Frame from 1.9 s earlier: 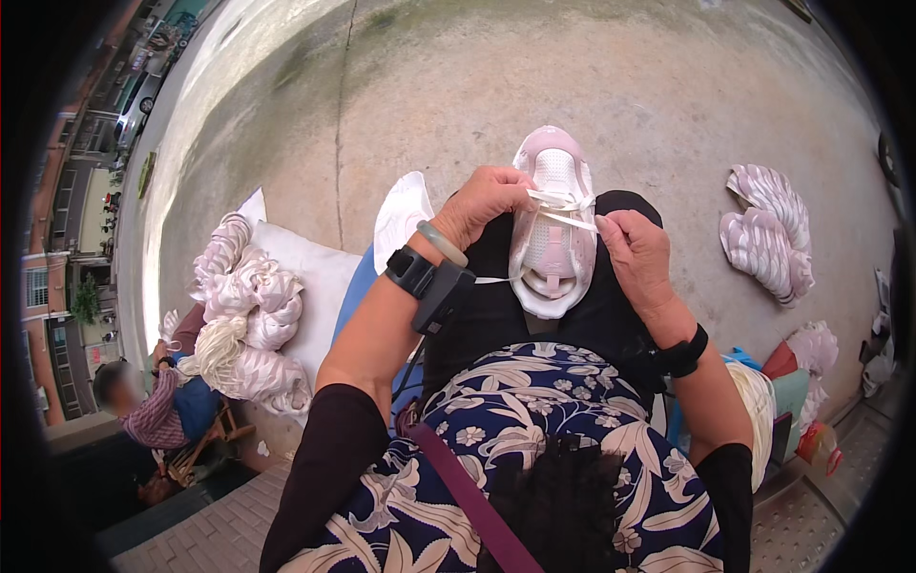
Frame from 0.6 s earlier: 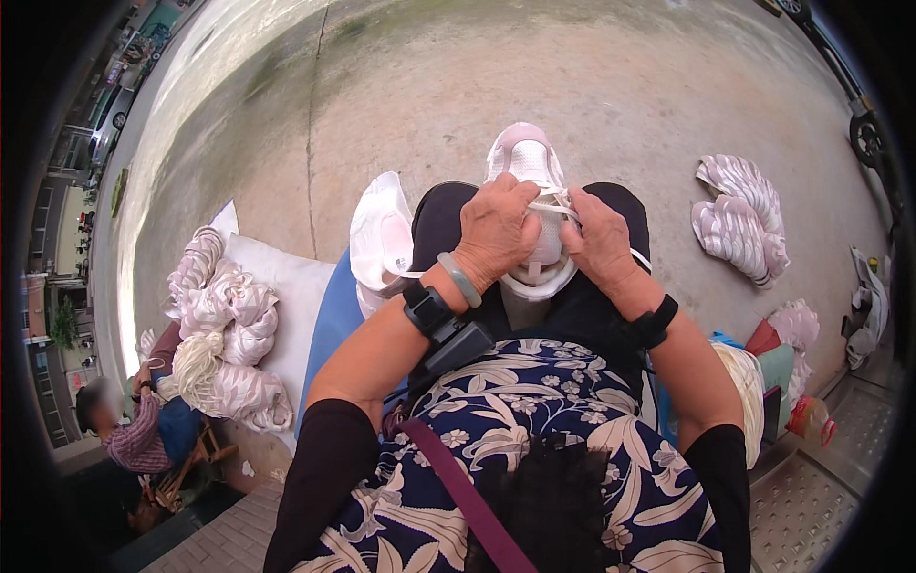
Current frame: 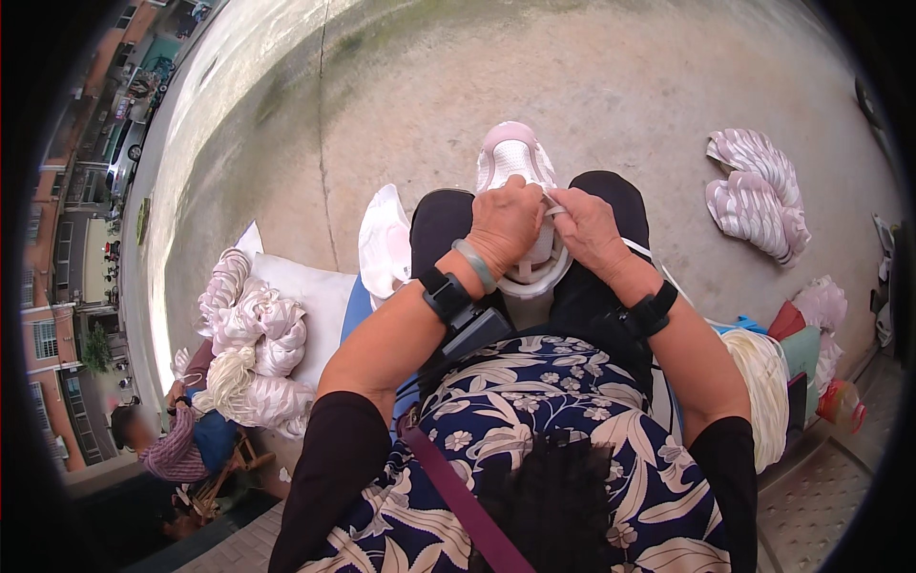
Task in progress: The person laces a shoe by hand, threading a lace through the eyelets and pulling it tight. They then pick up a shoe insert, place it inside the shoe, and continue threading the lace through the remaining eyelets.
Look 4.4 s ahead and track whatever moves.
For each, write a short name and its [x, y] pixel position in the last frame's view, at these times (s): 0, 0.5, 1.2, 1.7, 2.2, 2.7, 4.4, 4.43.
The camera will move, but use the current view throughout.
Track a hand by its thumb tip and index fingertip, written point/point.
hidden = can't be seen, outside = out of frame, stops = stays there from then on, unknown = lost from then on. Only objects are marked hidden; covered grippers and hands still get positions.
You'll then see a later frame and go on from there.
white shoelace: [551, 203] [516, 204] [516, 203] [518, 201] [520, 201] [514, 204] [507, 213] [507, 213]
left hand: [541, 202]/[533, 204] [435, 237]/[433, 241] [430, 226]/[427, 220] [497, 216]/[487, 214] [499, 214]/[489, 213] [467, 228]/[453, 235] [430, 243]/[426, 225] [434, 244]/[431, 224]
right hand: [560, 214]/[551, 197] [552, 227]/[548, 195] [553, 197]/[561, 190] [542, 186]/[551, 204] [539, 189]/[562, 202] [535, 190]/[548, 199] unknown

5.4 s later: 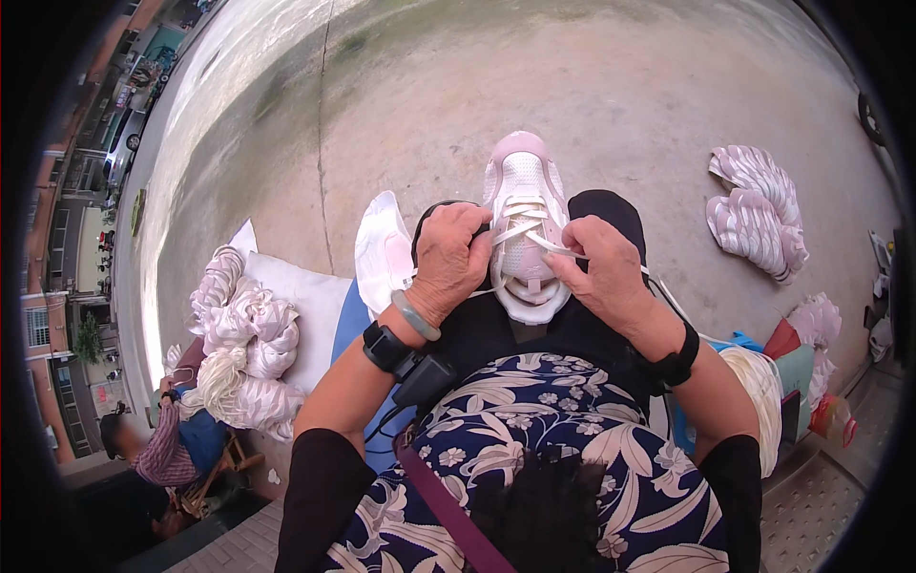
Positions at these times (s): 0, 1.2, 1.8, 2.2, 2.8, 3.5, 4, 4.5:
left hand: [487, 236]/[486, 218] [505, 198]/[504, 185] [482, 236]/[479, 224] [429, 252]/[427, 243] [261, 284]/[261, 288] [494, 217]/[497, 231] [479, 199]/[479, 209] [477, 214]/[474, 220]
right hand: [553, 255]/[570, 246] [552, 221]/[561, 224] [585, 245]/[576, 228] [647, 230]/[639, 220] [800, 239]/[801, 233] [559, 214]/[555, 222] [562, 210]/[558, 210] [553, 220]/[554, 216]

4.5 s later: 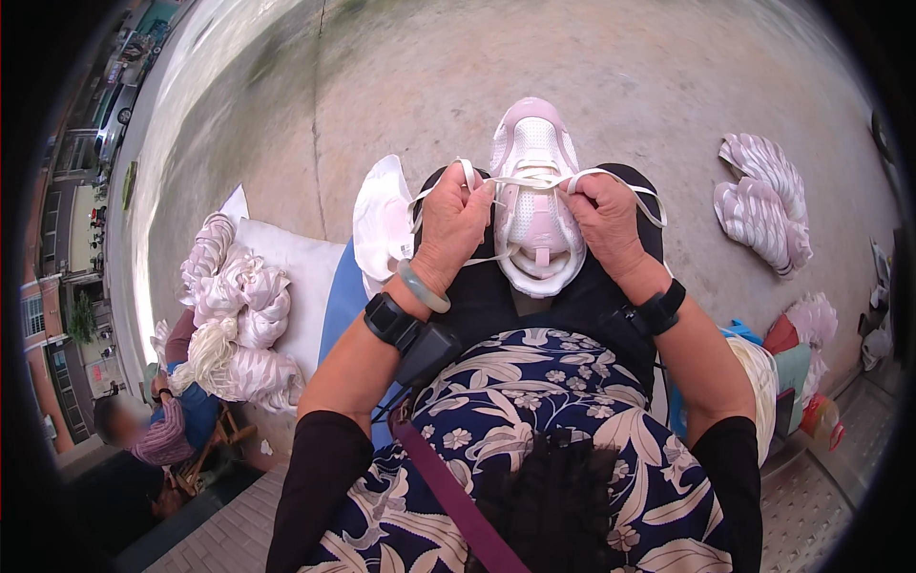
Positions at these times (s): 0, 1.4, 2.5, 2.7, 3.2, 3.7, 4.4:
left hand: [485, 182]/[482, 189] [498, 172]/[489, 169] [510, 173]/[496, 173] [510, 172]/[498, 172] [509, 177]/[501, 181] [520, 206]/[507, 182] [504, 207]/[497, 194]
right hand: [567, 193]/[568, 189] [539, 202]/[538, 196] [524, 198]/[525, 194] [527, 195]/[526, 191] [535, 195]/[537, 195] [528, 198]/[528, 198] [645, 230]/[646, 230]

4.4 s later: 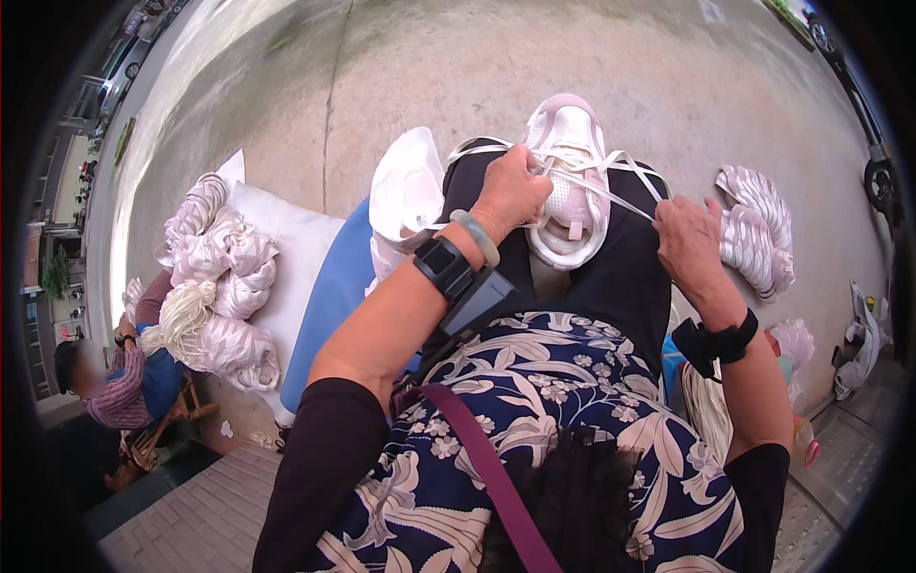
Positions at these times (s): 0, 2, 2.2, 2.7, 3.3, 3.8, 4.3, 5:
white shoelace: [570, 165] [575, 161] [575, 161] [574, 160] [581, 161] [578, 163] [598, 160] [601, 170]
left hand: [541, 182]/[534, 171] [533, 133]/[537, 134] [534, 137]/[537, 136] [518, 129]/[520, 126] [527, 151]/[530, 148] [546, 177]/[543, 165] [577, 178]/[580, 170] [591, 181]/[584, 184]
right hand: [663, 224]/[664, 224] [592, 201]/[598, 220] [598, 193]/[600, 206] [597, 202]/[601, 207] [656, 210]/[650, 193] [671, 269]/[669, 261] [587, 208]/[609, 166] [601, 201]/[601, 179]

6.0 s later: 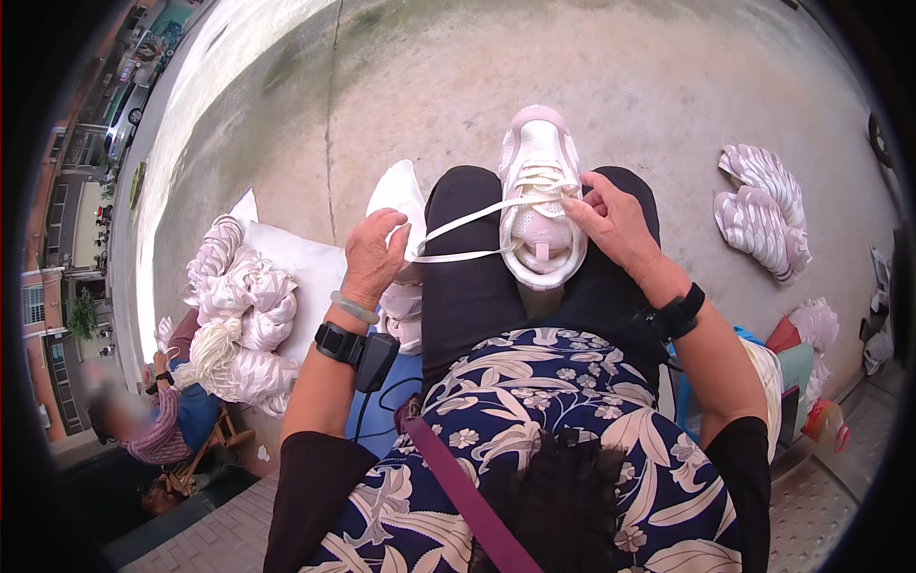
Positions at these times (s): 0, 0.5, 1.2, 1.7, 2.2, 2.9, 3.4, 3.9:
white shoelace: [540, 189] [545, 186] [544, 183] [544, 188] [538, 171] [554, 186] [555, 193] [645, 232]
left hand: [403, 231]/[401, 223] [517, 201]/[507, 200] [523, 203]/[512, 206] [487, 228]/[468, 235] [520, 227]/[521, 221] [557, 221]/[560, 215] [583, 245]/[592, 236] [612, 205]/[629, 197]
right hand: [568, 206]/[579, 184] [576, 198]/[579, 194] [562, 188]/[585, 199] [573, 180]/[579, 187] [528, 185]/[512, 193] [843, 120]/[821, 87] [695, 169]/[674, 161] [659, 282]/[648, 293]

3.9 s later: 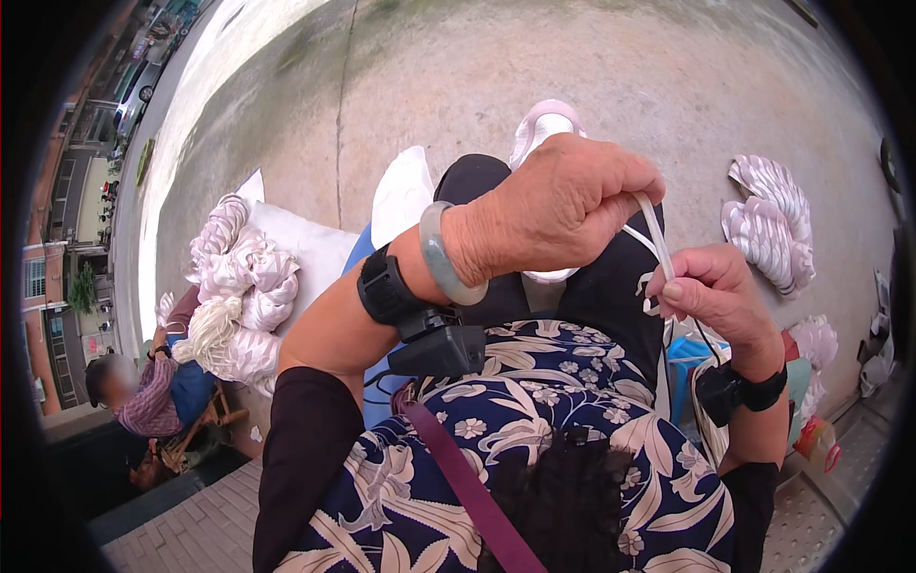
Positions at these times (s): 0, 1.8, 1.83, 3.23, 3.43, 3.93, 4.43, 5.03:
white shoelace: [653, 229] [557, 189] [558, 189] [559, 173] stops
left hand: [622, 200]/[640, 193] [200, 137]/[214, 138] [200, 141]/[214, 142] [539, 215]/[537, 206] [532, 212]/[530, 204] [537, 207]/[534, 203] [539, 202]/[536, 197] [549, 197]/[546, 192]
right hand: [664, 280]/[652, 291] [863, 204]/[854, 181] [863, 205]/[854, 183] [586, 207]/[577, 195] [570, 218]/[559, 205] [585, 220]/[579, 213] [590, 200]/[581, 187] [579, 209]/[575, 199]

